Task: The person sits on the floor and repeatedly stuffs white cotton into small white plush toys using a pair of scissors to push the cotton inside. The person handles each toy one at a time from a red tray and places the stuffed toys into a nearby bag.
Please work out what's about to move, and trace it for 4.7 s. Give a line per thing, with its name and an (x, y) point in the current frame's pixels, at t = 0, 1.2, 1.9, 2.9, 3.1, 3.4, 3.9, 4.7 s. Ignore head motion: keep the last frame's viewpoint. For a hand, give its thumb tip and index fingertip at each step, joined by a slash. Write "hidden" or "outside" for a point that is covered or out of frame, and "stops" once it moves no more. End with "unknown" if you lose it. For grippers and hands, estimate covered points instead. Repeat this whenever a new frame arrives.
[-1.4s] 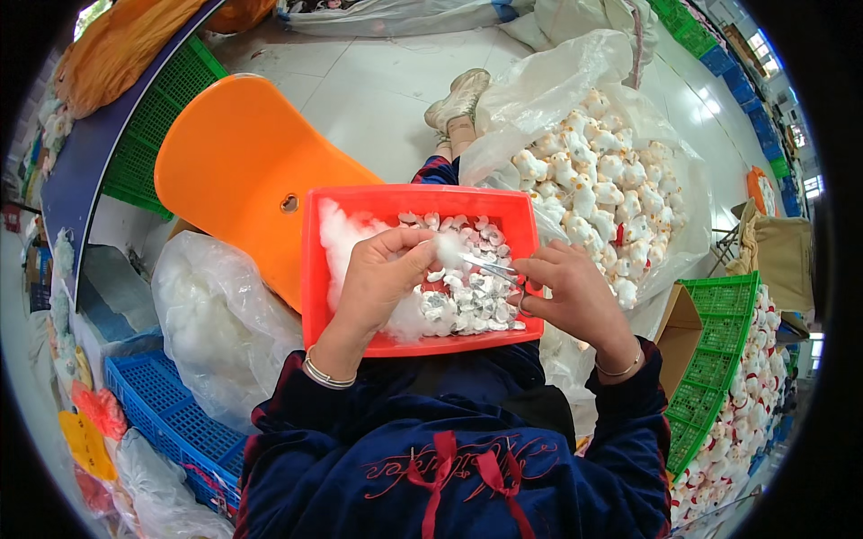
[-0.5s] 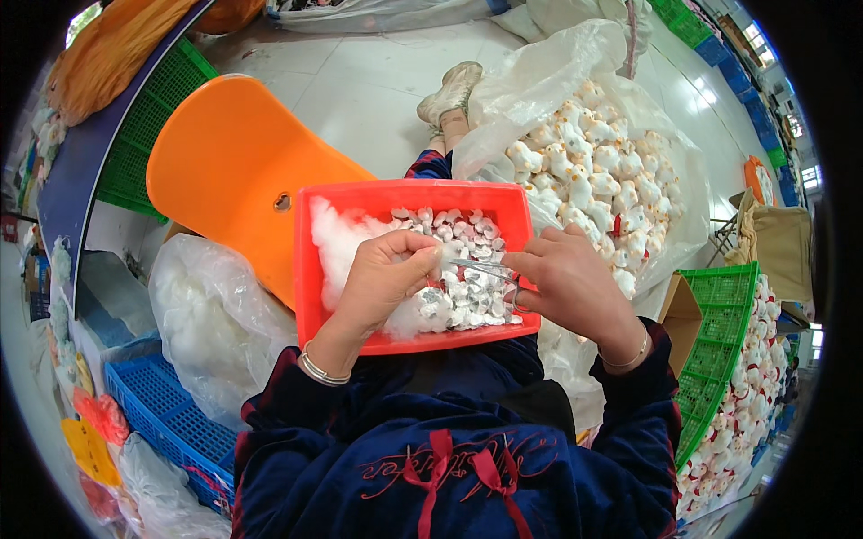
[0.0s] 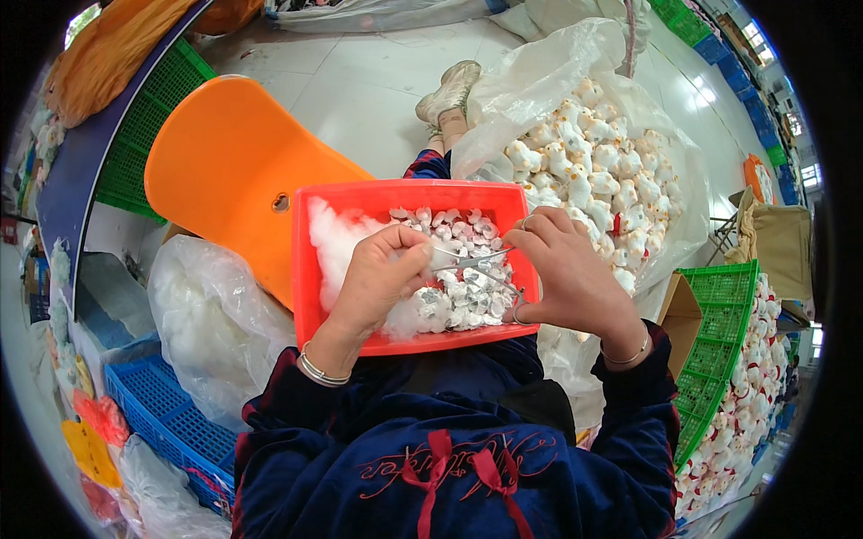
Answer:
metal scissor-style forceps: (483, 265) (479, 268) (477, 269) (475, 273) (483, 262) (483, 261) (485, 266) (444, 263)
small white plush piece: (430, 247) (426, 254) (425, 243) (429, 243) (424, 244) (428, 243) (428, 244) (422, 219)
left hand: (426, 246)/(430, 251) (422, 252)/(426, 250) (417, 239)/(425, 239) (417, 239)/(427, 239) (411, 238)/(423, 239) (415, 240)/(428, 238) (415, 241)/(428, 235) (420, 238)/(423, 220)
right hand: (515, 302)/(507, 239) (513, 305)/(499, 265) (505, 308)/(499, 277) (500, 319)/(505, 292) (507, 311)/(508, 270) (508, 310)/(510, 272) (511, 306)/(514, 278) (441, 313)/(459, 299)

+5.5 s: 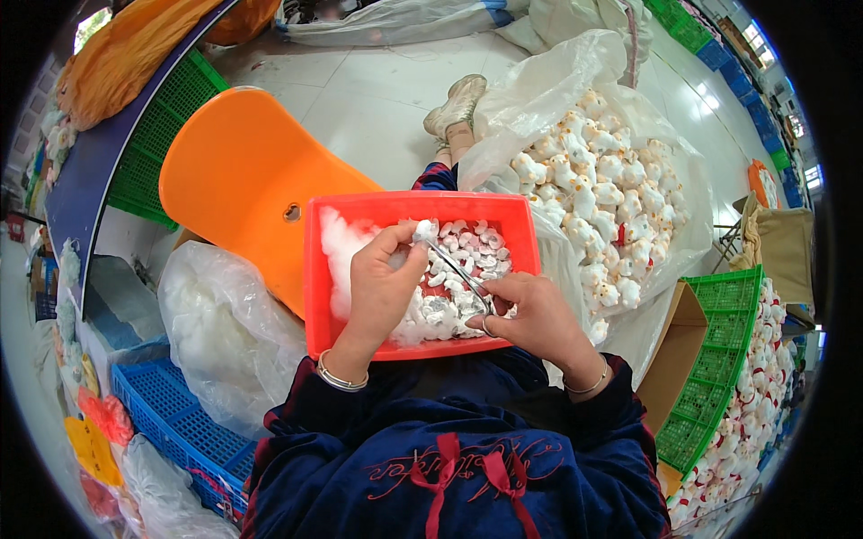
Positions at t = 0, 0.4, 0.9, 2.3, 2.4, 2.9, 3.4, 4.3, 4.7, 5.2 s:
metal scissor-style forceps: (461, 274) (457, 262) (467, 261) (465, 267) (466, 267) (498, 251) (475, 285) (475, 276) stops
small white plush piece: (425, 232) (429, 227) (420, 230) (416, 243) (415, 242) (420, 255) (426, 259) (428, 250) (436, 259) (435, 264)
left hand: (422, 245)/(423, 228) (431, 243)/(435, 234) (419, 238)/(431, 227) (413, 243)/(425, 237) (412, 243)/(425, 237) (418, 263)/(427, 254) (430, 260)/(435, 251) (435, 260)/(439, 242) (431, 253)/(437, 251) (429, 254)/(434, 256)
right hand: (475, 323)/(488, 300) (464, 311)/(478, 293) (484, 309)/(491, 276) (499, 310)/(502, 274) (500, 309)/(502, 275) (523, 299)/(525, 271) (500, 320)/(500, 294) (501, 315)/(499, 284) (503, 317)/(499, 284) (520, 319)/(516, 278)

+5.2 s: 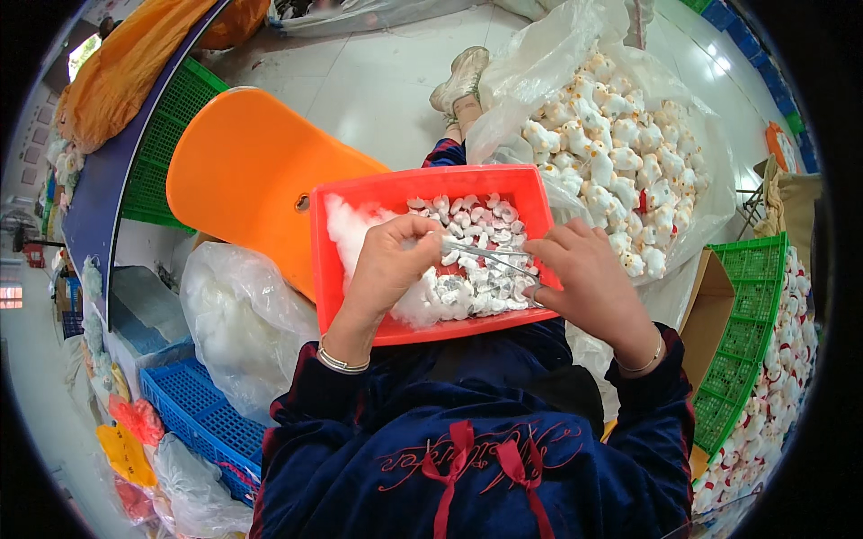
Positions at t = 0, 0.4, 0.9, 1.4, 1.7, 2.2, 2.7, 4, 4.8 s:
metal scissor-style forceps: (491, 255) (486, 248) (483, 254) (487, 249) (487, 259) (458, 263) (516, 217) (510, 213) (510, 255)
small white plush piece: (444, 243) (437, 234) (438, 243) (435, 231) (438, 237) (428, 214) (461, 243) (470, 251) hidden
left hand: (435, 233)/(442, 234) (433, 236)/(441, 225) (435, 241)/(440, 236) (424, 228)/(427, 227) (430, 232)/(431, 232) (432, 230)/(423, 225) (456, 253)/(454, 239) (459, 254)/(465, 249) (382, 230)/(387, 220)
right hand: (535, 295)/(529, 252) (529, 288)/(523, 245) (521, 290)/(514, 257) (525, 283)/(518, 253) (519, 293)/(514, 266) (462, 317)/(477, 313) (484, 246)/(489, 232) (473, 260)/(481, 244) (550, 262)/(542, 247)

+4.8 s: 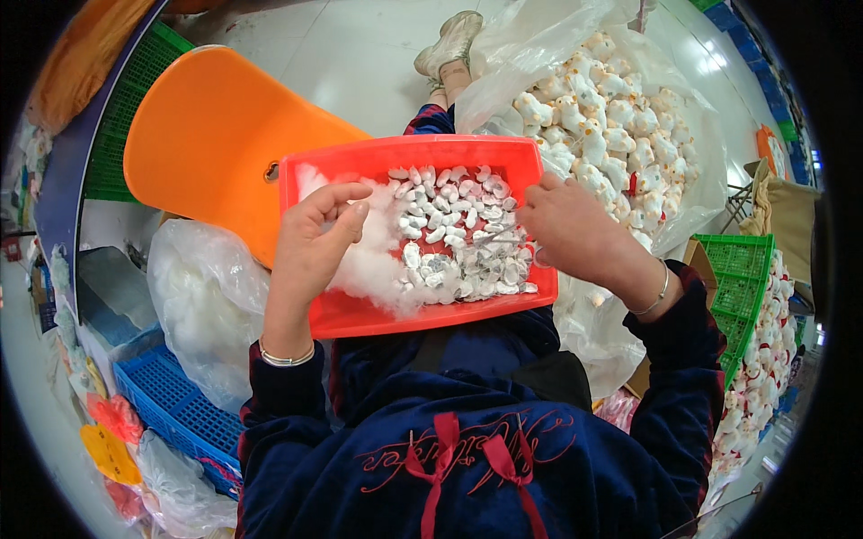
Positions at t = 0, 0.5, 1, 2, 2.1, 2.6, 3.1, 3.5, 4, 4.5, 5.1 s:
metal scissor-style forceps: (502, 236) (476, 234) (508, 250) (515, 194) (499, 226) (480, 246) (485, 250) (481, 254) (480, 260) (483, 257) (491, 270)
small white plush piece: hidden hidden (447, 233) (446, 231) (437, 234) (423, 220) (433, 225) (442, 232) (442, 239) (440, 231) (440, 242)
left hand: (363, 207)/(368, 194) (364, 216)/(370, 204) (447, 247)/(446, 228) (451, 249)/(453, 221) (440, 244)/(445, 227) (419, 214)/(434, 218) (423, 219)/(430, 214) (427, 223)/(434, 216) (430, 229)/(428, 223) (427, 226)/(430, 215) (437, 233)/(439, 236)
right hand: (545, 246)/(537, 229) (517, 256)/(510, 239) (548, 284)/(545, 255) (514, 243)/(522, 222) (511, 273)/(515, 244) (510, 289)/(514, 260) (515, 295)/(513, 263) (509, 299)/(509, 269) (500, 322)/(509, 280) (501, 312)/(506, 281) (519, 319)/(522, 289)

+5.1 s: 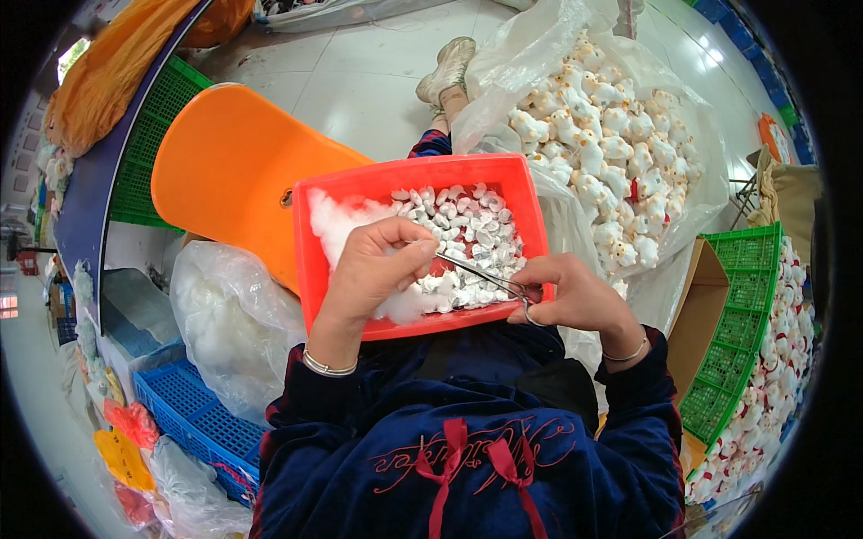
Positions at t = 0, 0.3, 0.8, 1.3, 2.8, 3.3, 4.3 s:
metal scissor-style forceps: (485, 276) (494, 273) (497, 259) (494, 264) (486, 263) (488, 255) (508, 297)
small white plush piece: (434, 252) (442, 248) (428, 236) (439, 244) (445, 232) (447, 226) (451, 277)
left hand: (430, 243)/(433, 245) (436, 242)/(438, 243) (414, 223)/(411, 250) (434, 231)/(433, 240) (435, 226)/(438, 225) (446, 232)/(444, 220) (456, 289)/(457, 282)
right hand: (514, 321)/(516, 293) (525, 319)/(530, 292) (547, 301)/(545, 275) (547, 295)/(542, 261) (502, 321)/(508, 295) (499, 314)/(505, 280) (531, 342)/(533, 324)

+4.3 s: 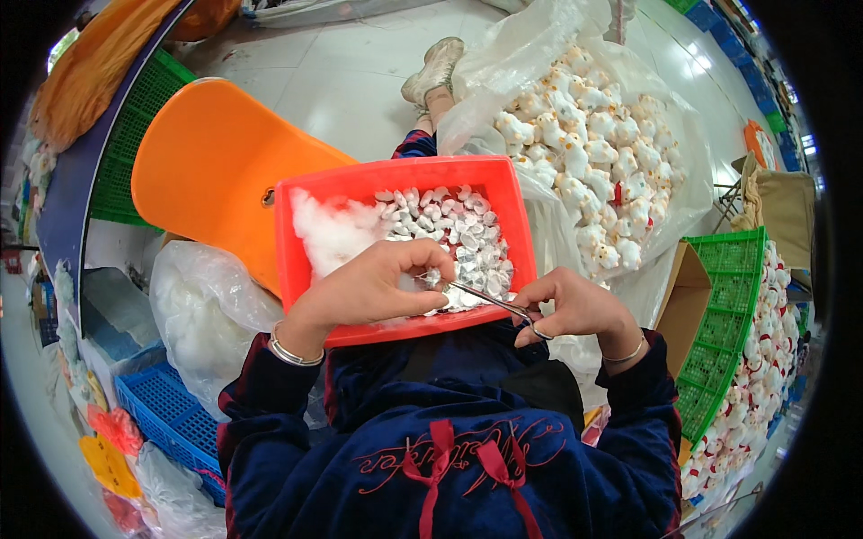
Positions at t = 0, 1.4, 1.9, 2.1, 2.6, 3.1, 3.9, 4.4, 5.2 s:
metal scissor-style forceps: (494, 300) (502, 279) (495, 273) (480, 281) (475, 259) (471, 267) (487, 254) (472, 270) (498, 278)
small white plush piece: (437, 280) (448, 237) (446, 231) (439, 226) (447, 215) (393, 201) (394, 206) (385, 193) (368, 191)
tuft of white cotton: hidden hidden hidden hidden hidden (405, 262) (439, 234) (414, 264) (441, 259)
left hand: (443, 293)/(443, 286) (449, 239)/(452, 234) (442, 234)/(443, 228) (441, 231)/(437, 221) (446, 235)/(443, 222) (379, 188)/(397, 190) (378, 205)/(392, 199) (371, 187)/(385, 208) (359, 190)/(375, 193)
right hand: (517, 346)/(519, 327) (522, 336)/(524, 319) (508, 331)/(514, 308) (495, 334)/(502, 308) (470, 315)/(481, 302) (487, 314)/(493, 258) (510, 293)/(510, 263) (500, 324)/(500, 266) (514, 318)/(508, 282)

